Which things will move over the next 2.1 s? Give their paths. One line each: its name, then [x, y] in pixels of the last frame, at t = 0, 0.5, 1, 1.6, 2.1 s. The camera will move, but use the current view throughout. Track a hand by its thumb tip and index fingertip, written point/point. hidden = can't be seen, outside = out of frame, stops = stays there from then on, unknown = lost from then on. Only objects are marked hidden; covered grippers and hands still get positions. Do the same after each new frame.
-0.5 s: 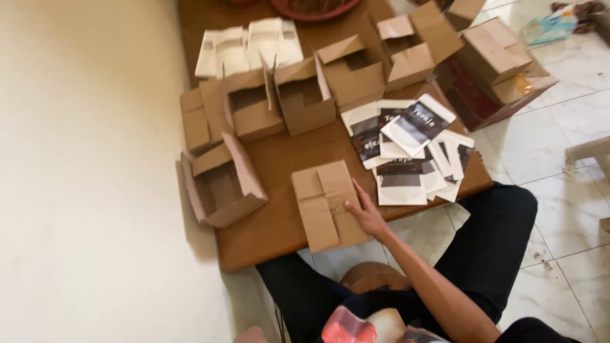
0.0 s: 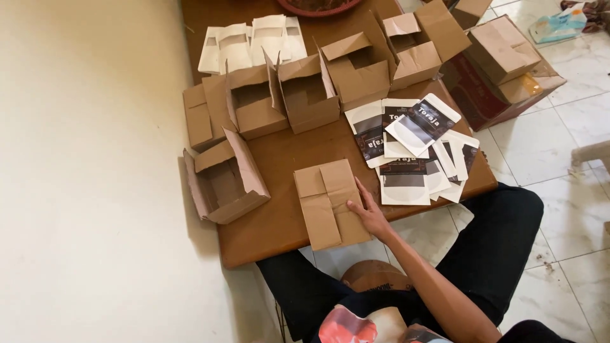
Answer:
left hand: [276, 338]/[271, 335] [257, 202]/[230, 182] [250, 207]/[246, 204] [249, 205]/[250, 203] [297, 197]/[269, 187]
right hand: [348, 204]/[355, 177] [345, 204]/[352, 178] [343, 204]/[349, 178] [344, 205]/[351, 178] [358, 212]/[366, 187]

